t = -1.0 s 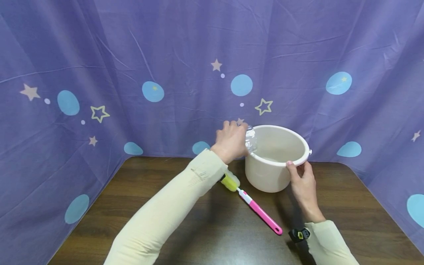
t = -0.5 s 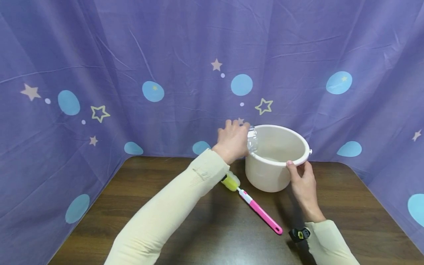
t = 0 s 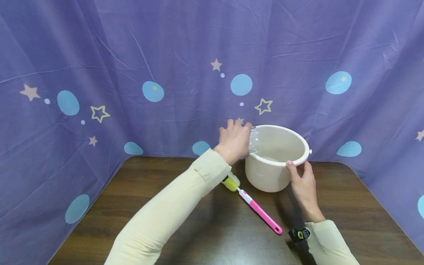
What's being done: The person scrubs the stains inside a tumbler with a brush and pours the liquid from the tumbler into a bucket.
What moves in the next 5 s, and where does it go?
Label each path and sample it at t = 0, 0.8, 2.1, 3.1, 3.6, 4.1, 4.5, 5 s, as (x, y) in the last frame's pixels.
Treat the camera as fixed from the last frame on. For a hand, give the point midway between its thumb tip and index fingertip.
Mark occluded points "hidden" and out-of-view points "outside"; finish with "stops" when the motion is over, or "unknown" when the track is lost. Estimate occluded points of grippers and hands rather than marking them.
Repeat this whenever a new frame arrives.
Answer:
clear glass tumbler: (249, 138) (252, 139) (257, 138) (253, 137) (246, 139) (242, 140) (240, 142) (239, 145)
left hand: (242, 139) (244, 136) (251, 134) (247, 135) (243, 138) (238, 140) (237, 140) (234, 143)

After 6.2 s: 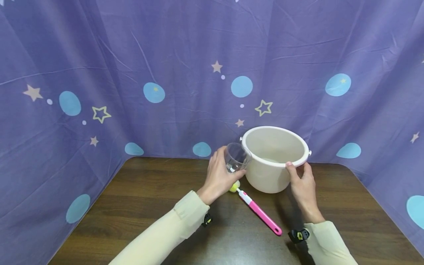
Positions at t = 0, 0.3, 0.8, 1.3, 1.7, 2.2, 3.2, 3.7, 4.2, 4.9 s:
clear glass tumbler: (235, 159) (234, 162) (230, 167) (225, 172) (218, 174) (213, 177) (204, 181) (202, 181) (201, 183) (202, 186)
left hand: (232, 159) (230, 162) (227, 166) (221, 171) (214, 174) (210, 177) (200, 180) (198, 181) (197, 182) (198, 185)

